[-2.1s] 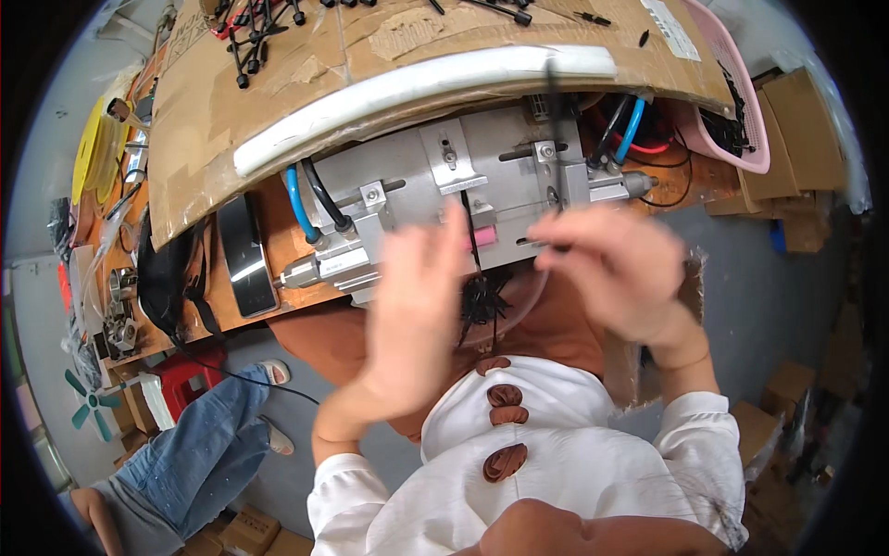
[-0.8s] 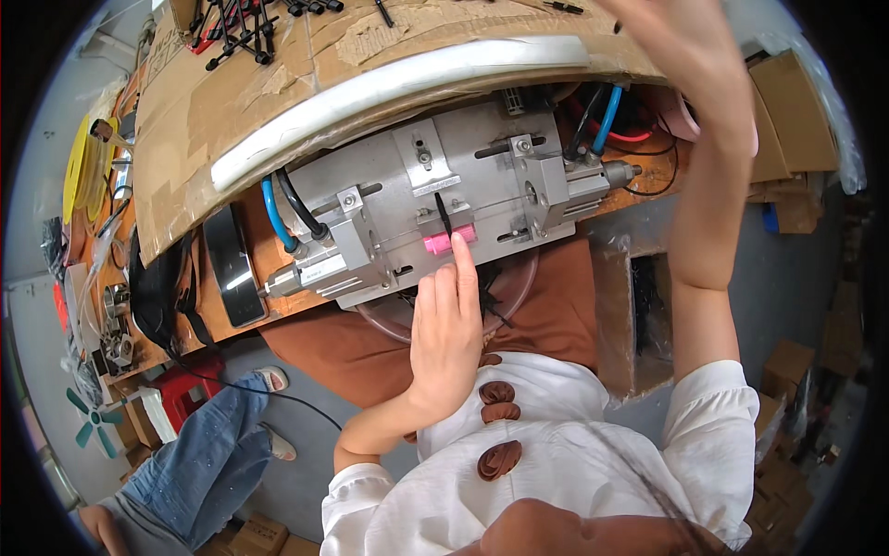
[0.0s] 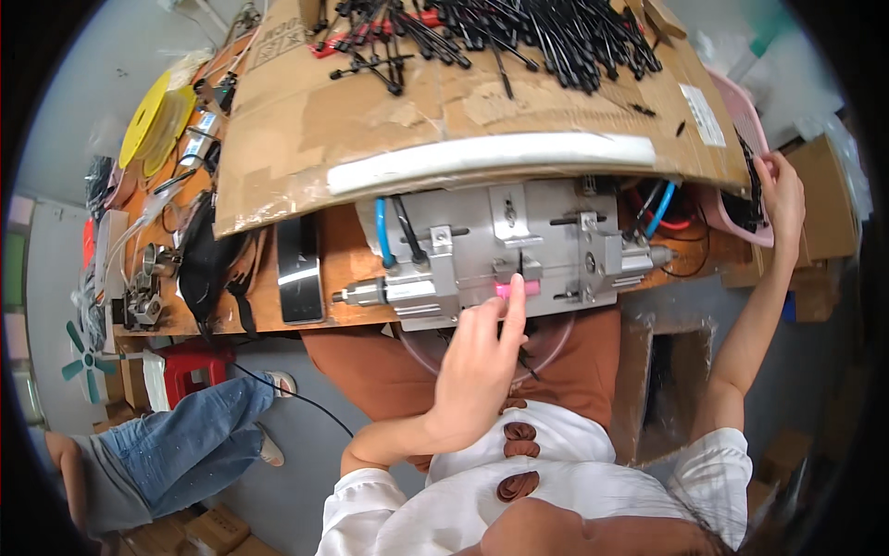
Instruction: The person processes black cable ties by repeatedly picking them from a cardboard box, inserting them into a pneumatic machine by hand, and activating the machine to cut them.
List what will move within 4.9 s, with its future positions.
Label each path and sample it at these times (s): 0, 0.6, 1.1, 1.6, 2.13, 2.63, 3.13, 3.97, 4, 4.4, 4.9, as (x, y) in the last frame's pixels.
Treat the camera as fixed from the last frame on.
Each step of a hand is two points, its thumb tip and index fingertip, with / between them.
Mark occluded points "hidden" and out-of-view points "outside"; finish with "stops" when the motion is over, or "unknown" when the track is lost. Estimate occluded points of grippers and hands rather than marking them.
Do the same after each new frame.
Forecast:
black cable tie: hidden (361, 86) (416, 120) (385, 100) (495, 274) (504, 270) hidden hidden hidden hidden hidden
black cable tie: hidden hidden (502, 97) (544, 120) (682, 113) (648, 173) (510, 275) hidden hidden hidden hidden
black cable tie: hidden hidden hidden (458, 92) (458, 92) (458, 92) (485, 169) (513, 267) (516, 267) hidden hidden
black cable tie: hidden hidden hidden hidden hidden hidden hidden (619, 117) (637, 119) (519, 279) (518, 299)
left hand: (502, 332)/(510, 275) (308, 66)/(316, 44) (374, 147)/(387, 129) (366, 133)/(387, 91) (501, 345)/(513, 293) (503, 336)/(517, 284) (456, 114)/(450, 96) (508, 336)/(520, 282) (508, 330)/(523, 275) (489, 76)/(486, 59) (484, 334)/(496, 272)
right hand: (751, 157)/(758, 157) (376, 44)/(338, 47) (508, 66)/(487, 70) (544, 112)/(516, 108) (712, 122)/(635, 33) (627, 277)/(635, 227) (515, 338)/(511, 292) (614, 146)/(618, 112) (615, 177)/(622, 145) (525, 341)/(522, 308) (540, 343)/(554, 277)

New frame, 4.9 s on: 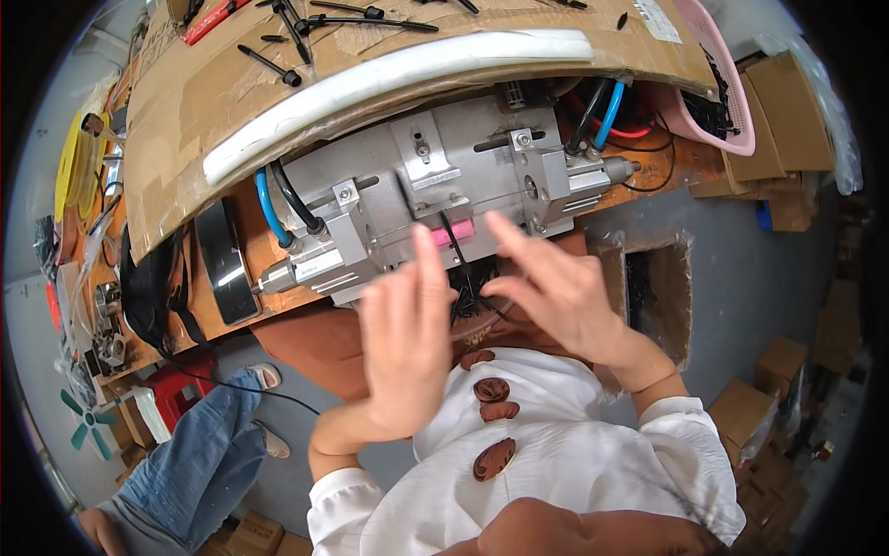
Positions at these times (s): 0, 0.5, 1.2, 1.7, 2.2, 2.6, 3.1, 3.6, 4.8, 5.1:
black cable tie: (407, 199) (445, 207) hidden hidden hidden hidden hidden hidden hidden hidden
black cable tie: (269, 65) (269, 65) (256, 72) (259, 74) (424, 213) (449, 206) hidden hidden hidden hidden
black cable tie: hidden hidden hidden hidden hidden (706, 9) (446, 218) (447, 232) hidden hidden
black cable tie: (372, 21) (372, 21) (372, 21) (372, 21) (372, 21) (372, 21) (382, 32) (325, 55) hidden hidden
left hand: (423, 292)/(415, 220) (447, 286)/(449, 220) (284, 123)/(278, 103) (273, 138)/(270, 114) (429, 304)/(423, 242) (454, 288)/(455, 226) (301, 40)/(320, 17) (284, 117)/(301, 70) (367, 213)/(350, 131) (339, 222)/(307, 148)
right hand: (492, 291)/(490, 214) (544, 212)/(553, 147) outside outside outside (696, 24)/outside (472, 287)/(456, 240) (413, 51)/(384, 24) (461, 289)/(448, 239) (471, 296)/(453, 246)

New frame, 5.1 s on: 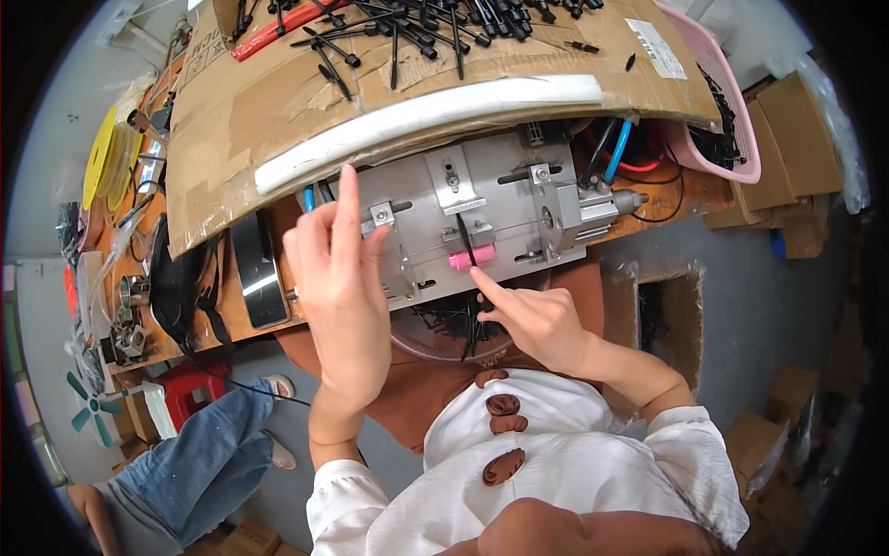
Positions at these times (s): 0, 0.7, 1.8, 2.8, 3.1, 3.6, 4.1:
black cable tie: hidden hidden (578, 18) (469, 230) hidden hidden hidden
left hand: (372, 237)/(349, 167) (372, 246)/(352, 184) (462, 311)/(456, 253) (443, 332)/(431, 276) (363, 285)/(344, 235) (329, 332)/(315, 306) (279, 378)/(257, 361)
right hand: (488, 314)/(474, 265) (486, 306)/(475, 254) outside/(553, 6) (482, 304)/(472, 252) (486, 414)/(463, 393) outside outside

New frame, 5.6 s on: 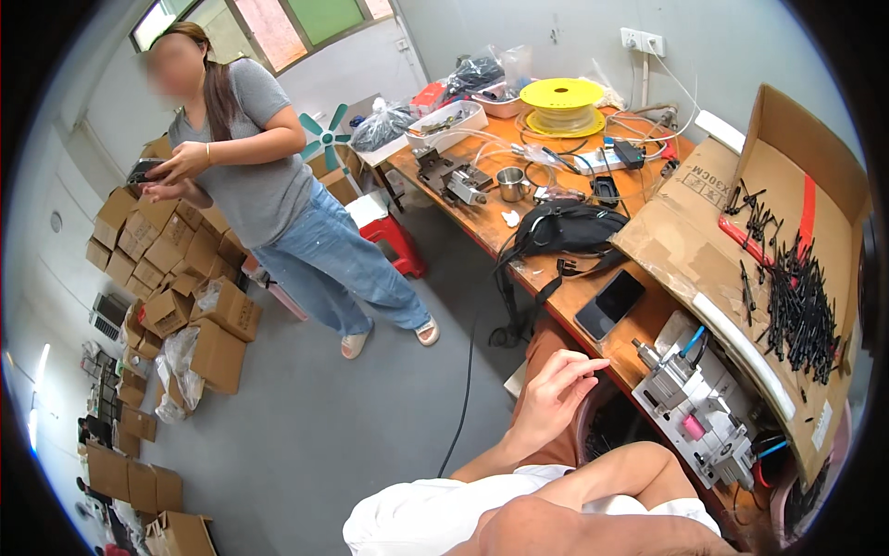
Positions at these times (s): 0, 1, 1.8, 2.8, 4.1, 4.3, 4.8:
bunch of black cable ties: (754, 215) (754, 215) (754, 215) (754, 215) (754, 222) (758, 221) (754, 274)
left hand: (593, 379)/(606, 359) (391, 494)/(447, 455) (510, 477)/(530, 437) (687, 305)/(707, 287) (762, 212)/(744, 187) (769, 217)/(749, 192) (757, 262)/(764, 242)
right hand: (434, 495)/(443, 498) (397, 494)/(418, 501) (469, 535)/(489, 541) (691, 470)/(685, 467) (727, 426)/(727, 424) (730, 430)/(731, 428) (735, 430)/(739, 428)

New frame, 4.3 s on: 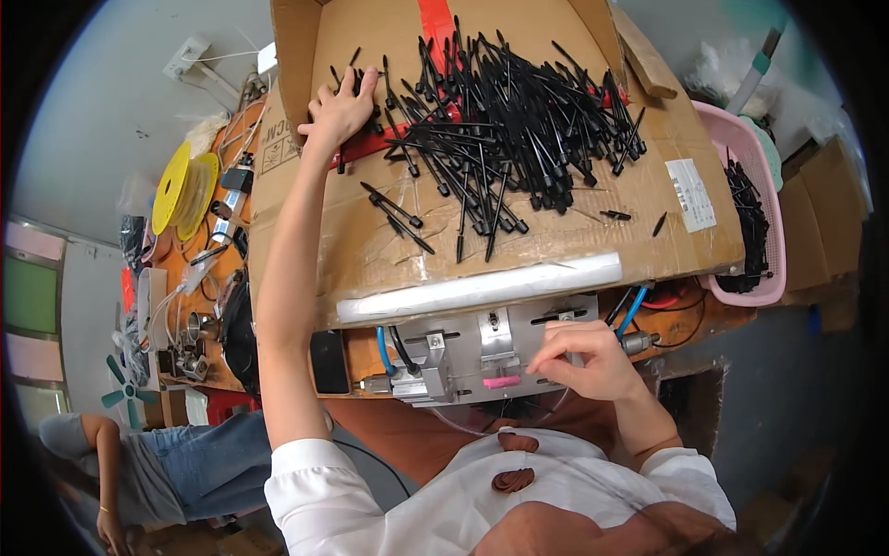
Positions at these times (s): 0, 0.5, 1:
bunch of black cable ties: (361, 95) (405, 155) (383, 200)
black cable tie: hidden (336, 146) (317, 157)
left hand: (377, 68)/(344, 67) (408, 125)/(398, 95) (317, 183)/(310, 152)
right hand: (533, 369)/(531, 366) (539, 365)/(542, 359) (440, 230)/(417, 226)

